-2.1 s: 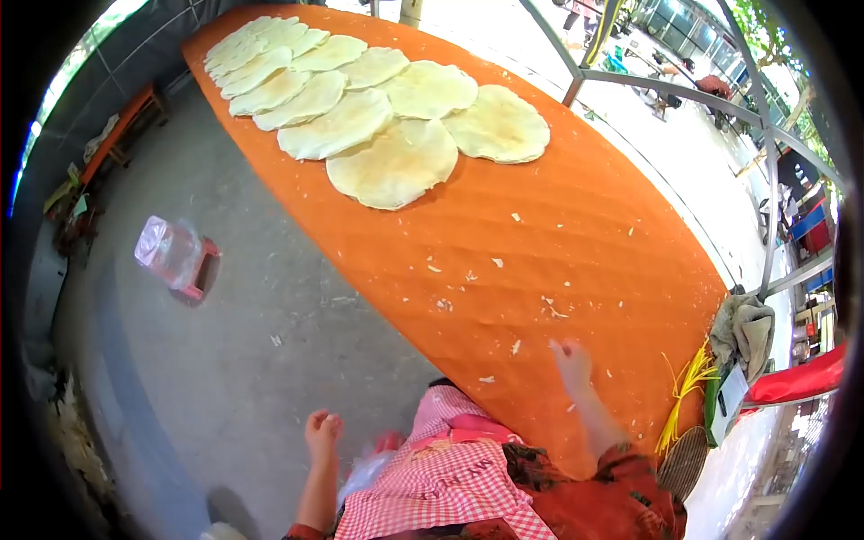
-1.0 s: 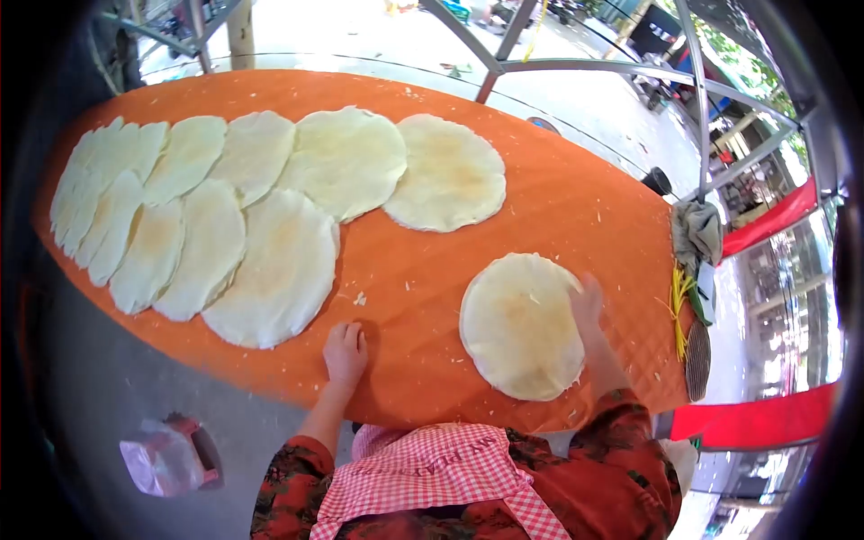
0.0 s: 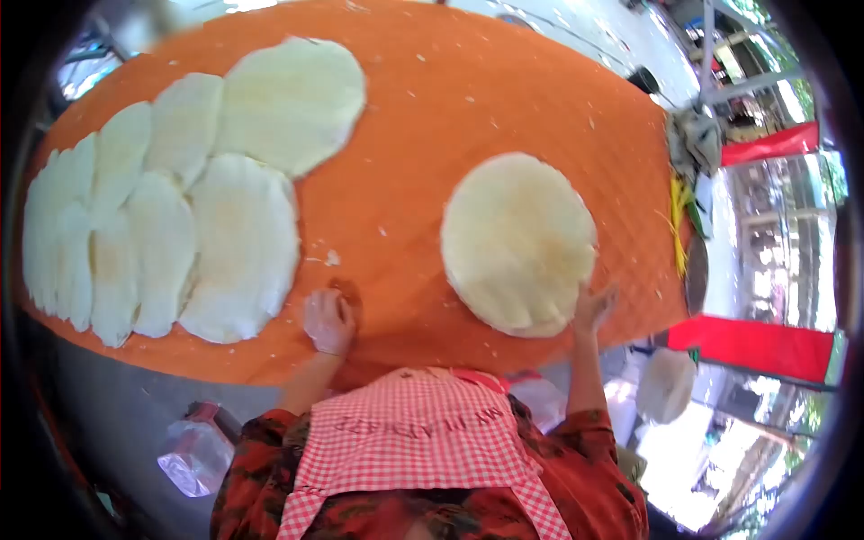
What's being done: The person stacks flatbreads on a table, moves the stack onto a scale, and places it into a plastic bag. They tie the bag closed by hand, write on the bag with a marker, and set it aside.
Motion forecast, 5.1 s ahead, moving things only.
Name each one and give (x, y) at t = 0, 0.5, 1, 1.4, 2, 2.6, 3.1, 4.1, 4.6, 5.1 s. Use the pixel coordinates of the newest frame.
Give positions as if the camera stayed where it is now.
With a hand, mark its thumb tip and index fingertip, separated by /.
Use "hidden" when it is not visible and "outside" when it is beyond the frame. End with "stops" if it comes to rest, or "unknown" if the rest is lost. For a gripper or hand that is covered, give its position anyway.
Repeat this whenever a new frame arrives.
round pale flatbread stack: (293, 105) (278, 104) (508, 205) (538, 273) (529, 253) (557, 262) (537, 262) (568, 296) (573, 293) (669, 291)
round pale flatbread stack: (518, 244) (521, 219) (521, 219) hidden hidden hidden hidden hidden hidden hidden
left hand: (340, 300)/(338, 295) (339, 305)/(333, 296) (341, 305)/(338, 300) (378, 313)/(375, 310) (458, 354)/(454, 347) (472, 327)/(467, 317) (487, 300)/(478, 291) (483, 310)/(470, 296) (532, 263)/(519, 248) (636, 308)/(632, 297)
right hand: (584, 281)/(598, 279) (324, 121)/(335, 120) (593, 250)/(585, 236) (597, 275)/(597, 260) (579, 281)/(583, 276) (605, 286)/(614, 269) (581, 289)/(585, 285) (597, 338)/(593, 323) (611, 333)/(613, 319) (703, 303)/(701, 289)

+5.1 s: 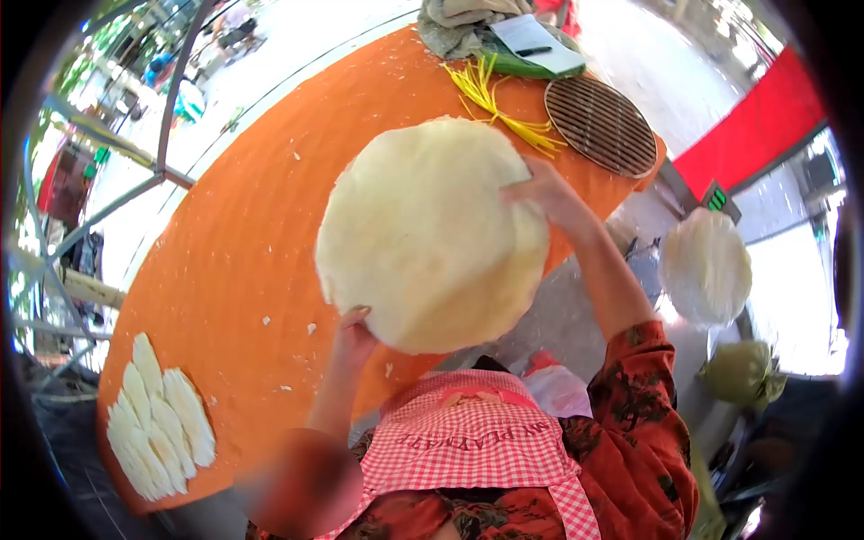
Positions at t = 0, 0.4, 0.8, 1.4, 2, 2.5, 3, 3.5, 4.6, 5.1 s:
round pale flatbread stack: (432, 235) (455, 227) (445, 230) (435, 230) (436, 232) (429, 234) (437, 229) (438, 230) (463, 227) (479, 222)
left hand: (368, 311)/(378, 293) (401, 285)/(415, 277) (380, 287)/(412, 278) (384, 276)/(404, 265) (392, 287)/(387, 280) (403, 292)/(394, 283) (418, 291)/(410, 276) (429, 295)/(417, 276) (396, 245)/(398, 242) (408, 244)/(408, 238)
right hand: (502, 192)/(497, 170) (457, 294)/(455, 256) (450, 280)/(446, 270) (466, 251)/(458, 244) (473, 235)/(467, 228) (429, 285)/(420, 270) (447, 281)/(440, 266) (462, 274)/(450, 267) (532, 225)/(531, 227) (538, 218)/(537, 199)

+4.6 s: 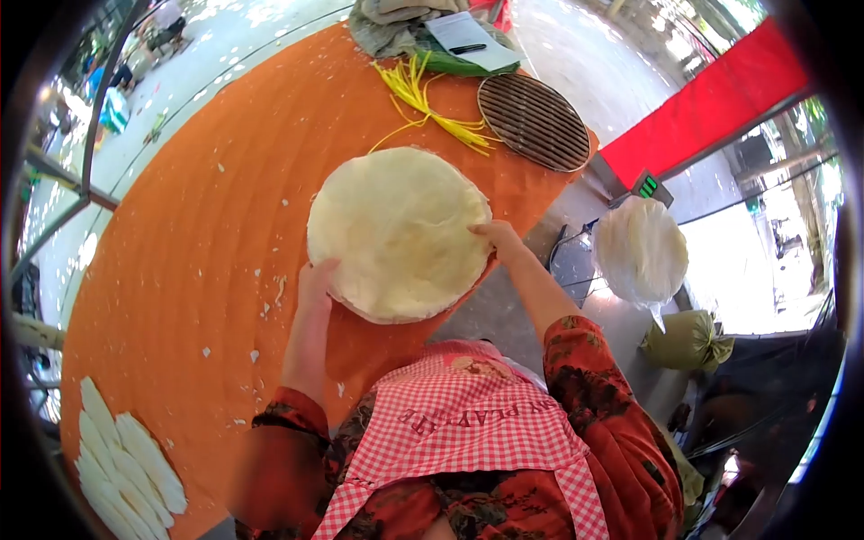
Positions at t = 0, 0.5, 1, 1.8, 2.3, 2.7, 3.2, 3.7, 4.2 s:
round pale flatbread stack: (400, 234) (417, 227) (663, 213) (659, 245) (658, 240) (661, 243) stops
left hand: (333, 259)/(334, 255) (346, 256)/(343, 249) (634, 196)/(625, 180) (641, 211)/(635, 206) (625, 193)/(613, 203) (642, 202)/(639, 214) (661, 228)/(666, 211) (662, 229)/(667, 213) (672, 233)/(675, 220)
right hand: (472, 227)/(470, 228) (477, 220)/(475, 200) (687, 248)/(687, 241) (674, 284)/(676, 287) (682, 313)/(665, 314) (680, 298)/(665, 292) (681, 245)/(688, 237) (680, 248)/(687, 239) (668, 280)/(672, 265)

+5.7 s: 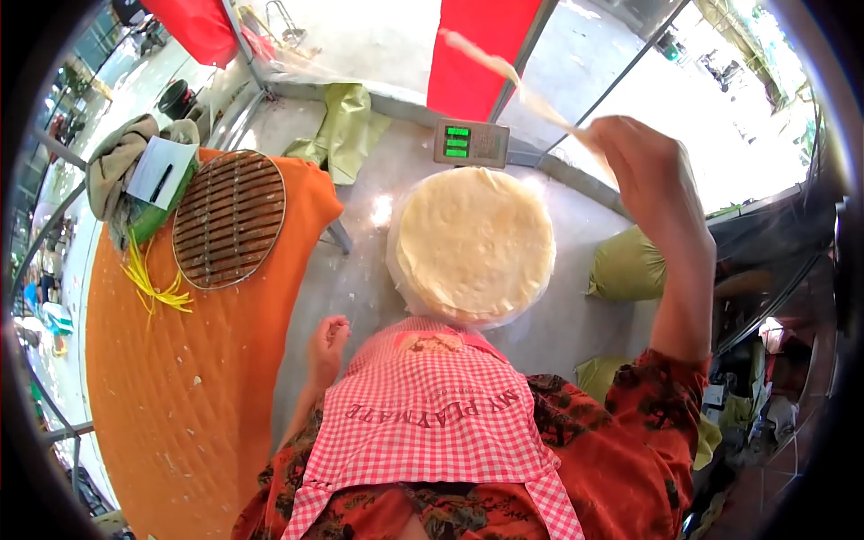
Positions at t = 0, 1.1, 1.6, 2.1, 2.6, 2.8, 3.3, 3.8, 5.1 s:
single thin flatbread: (529, 97) (188, 285) (200, 296) stops
clear plastic bag: (470, 251) (470, 251) (470, 251) (470, 251) (470, 251) (470, 251) (470, 251) (470, 251) (472, 215)
left hand: (344, 331)/(343, 320) (128, 366)/(122, 356) (241, 375)/(233, 362) (427, 326)/(433, 309) (442, 314)/(435, 298) (429, 306)/(417, 287) (443, 258)/(437, 220) (414, 215)/(401, 192) (420, 160)/(419, 153)
right hand: (603, 147)/(602, 142) (194, 242)/(184, 234) (445, 276)/(446, 267) (469, 298)/(472, 294) (472, 313)/(472, 308) (474, 312)/(475, 299) (510, 221)/(522, 195) (515, 208)/(521, 190) (526, 160)/(521, 156)

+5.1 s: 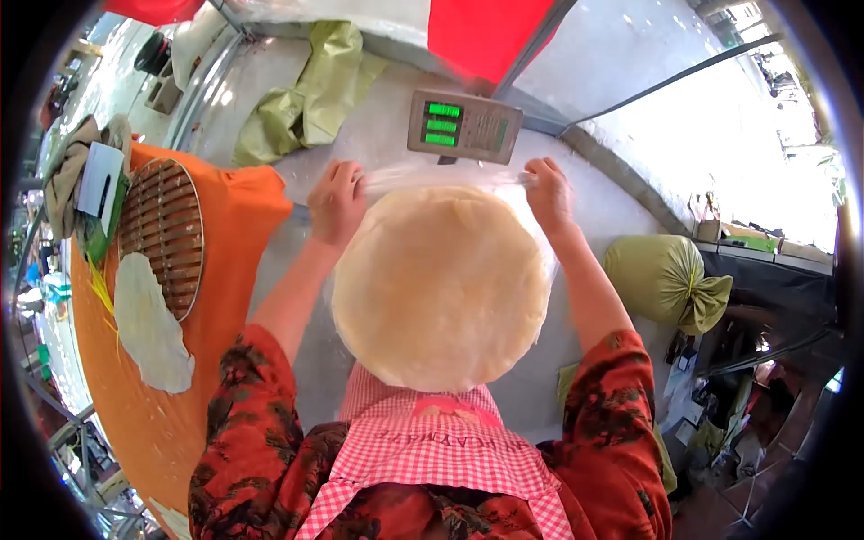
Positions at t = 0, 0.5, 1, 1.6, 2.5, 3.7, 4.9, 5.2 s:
clear plastic bag: (443, 250) (441, 289) (459, 308) (440, 313) (440, 301) (432, 294) (420, 322) (433, 317)
left hand: (359, 184)/(358, 175) (333, 355)/(333, 347) (359, 400)/(361, 392) (378, 390)/(384, 378) (478, 368)/(477, 357) (486, 379)/(483, 368) (480, 371)/(467, 351) (520, 375)/(485, 349)
right hand: (534, 181)/(529, 174) (550, 333)/(552, 326) (590, 333)/(591, 326) (523, 375)/(528, 366) (444, 234)/(435, 234) (423, 237)/(411, 214) (498, 306)/(495, 293) (462, 357)/(460, 327)

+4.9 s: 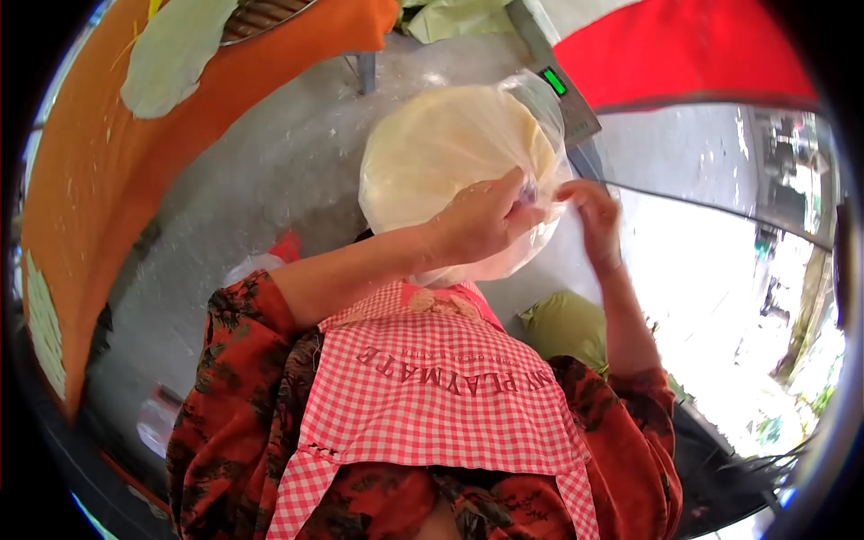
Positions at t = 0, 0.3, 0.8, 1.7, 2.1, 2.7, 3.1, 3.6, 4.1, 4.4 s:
clear plastic bag: (466, 175) (502, 184) (493, 189) (540, 190) (541, 177) (530, 170) (536, 168) (535, 166) (527, 164) (518, 167)
left hand: (537, 216)/(528, 199) (555, 248)/(541, 208) (478, 256)/(491, 251) (493, 291)/(503, 285) (526, 205)/(531, 189) (537, 166)/(538, 150) (537, 169)/(538, 155) (536, 166)/(536, 153) (532, 159)/(531, 148) (529, 151)/(527, 141)
right hand: (552, 197)/(555, 187) (516, 204)/(524, 185) (523, 191)/(523, 192) (537, 183)/(534, 177) (524, 188)/(525, 180) (521, 197)/(524, 186) (516, 202)/(522, 190) (502, 212)/(507, 200) (507, 213)/(512, 202) (509, 217)/(512, 207)

